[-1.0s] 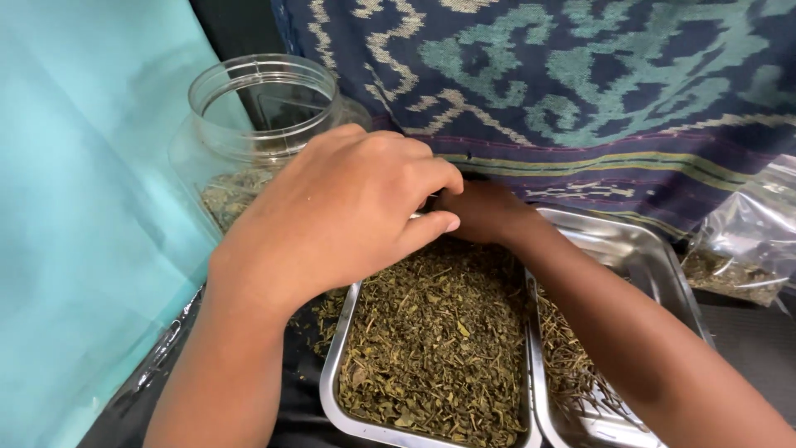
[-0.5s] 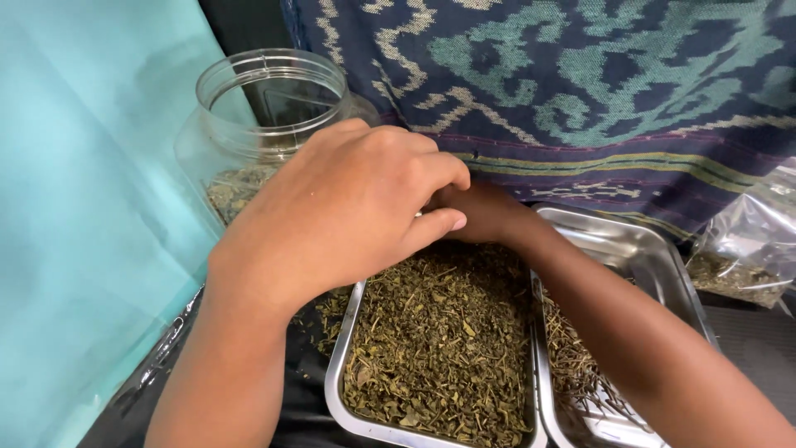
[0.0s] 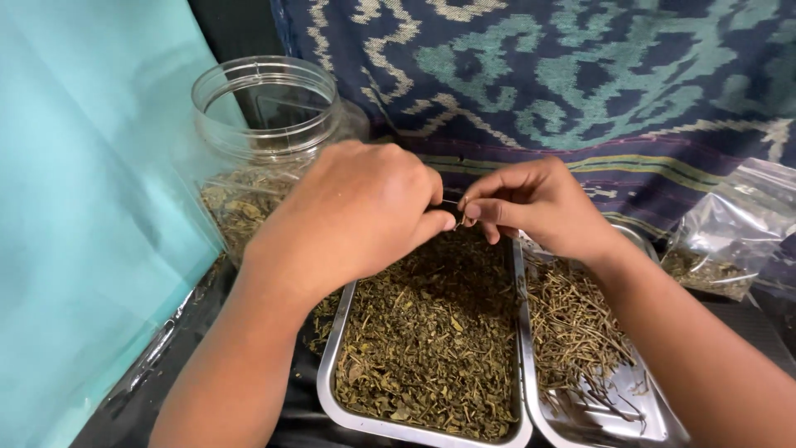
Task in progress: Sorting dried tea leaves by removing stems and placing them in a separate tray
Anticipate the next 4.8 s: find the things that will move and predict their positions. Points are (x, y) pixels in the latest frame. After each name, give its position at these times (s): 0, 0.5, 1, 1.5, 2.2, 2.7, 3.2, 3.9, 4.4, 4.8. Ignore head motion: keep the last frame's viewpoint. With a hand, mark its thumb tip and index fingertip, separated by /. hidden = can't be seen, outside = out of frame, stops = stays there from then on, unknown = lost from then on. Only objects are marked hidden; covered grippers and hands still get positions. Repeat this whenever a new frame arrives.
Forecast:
thin forked tea sprig: (459, 210) (478, 203) (259, 30) hidden hidden hidden hidden hidden hidden hidden
left hand: (453, 226)/(415, 228) (472, 213)/(450, 227) (264, 56)/(261, 65) (348, 79)/(341, 63) (392, 98)/(385, 107) (405, 111)/(391, 108) (404, 110)/(391, 108) (408, 112)/(394, 110) (411, 111)/(393, 110) (473, 271)/(438, 261)
right hand: (470, 210)/(460, 208) (484, 211)/(476, 195) (572, 292)/(564, 299) (459, 270)/(446, 250) (390, 241)/(408, 252) (423, 248)/(427, 268) (383, 234)/(378, 251) (408, 250)/(399, 275) (455, 249)/(436, 242) (447, 391)/(449, 375)

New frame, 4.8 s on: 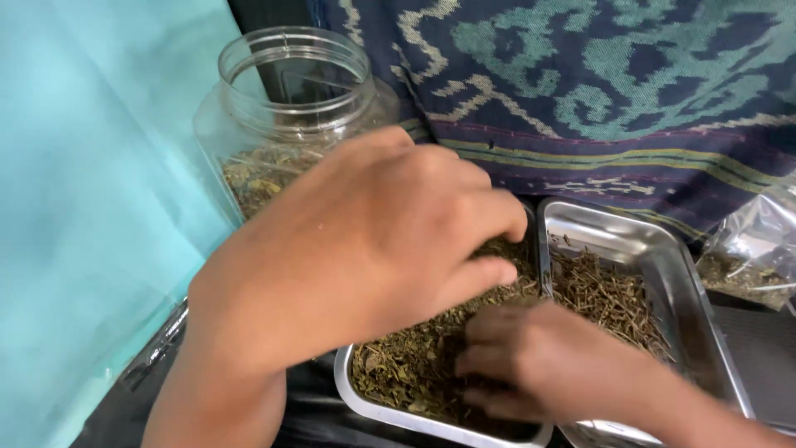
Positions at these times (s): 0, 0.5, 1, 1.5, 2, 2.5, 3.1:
small curled yellow-green tea leaf: hidden hidden (534, 251) (523, 233) (300, 29) hidden hidden
left hand: (508, 270)/(469, 258) (511, 293)/(468, 271) (523, 255)/(468, 264) (507, 224)/(481, 243) (263, 54)/(274, 49) (369, 73)/(356, 68) (408, 94)/(392, 91)
right hand: (464, 388)/(467, 373) (508, 302)/(512, 287) (539, 268)/(533, 260) (519, 308)/(503, 293) (506, 339)/(516, 335) (518, 335)/(537, 329) (538, 364)/(536, 346)

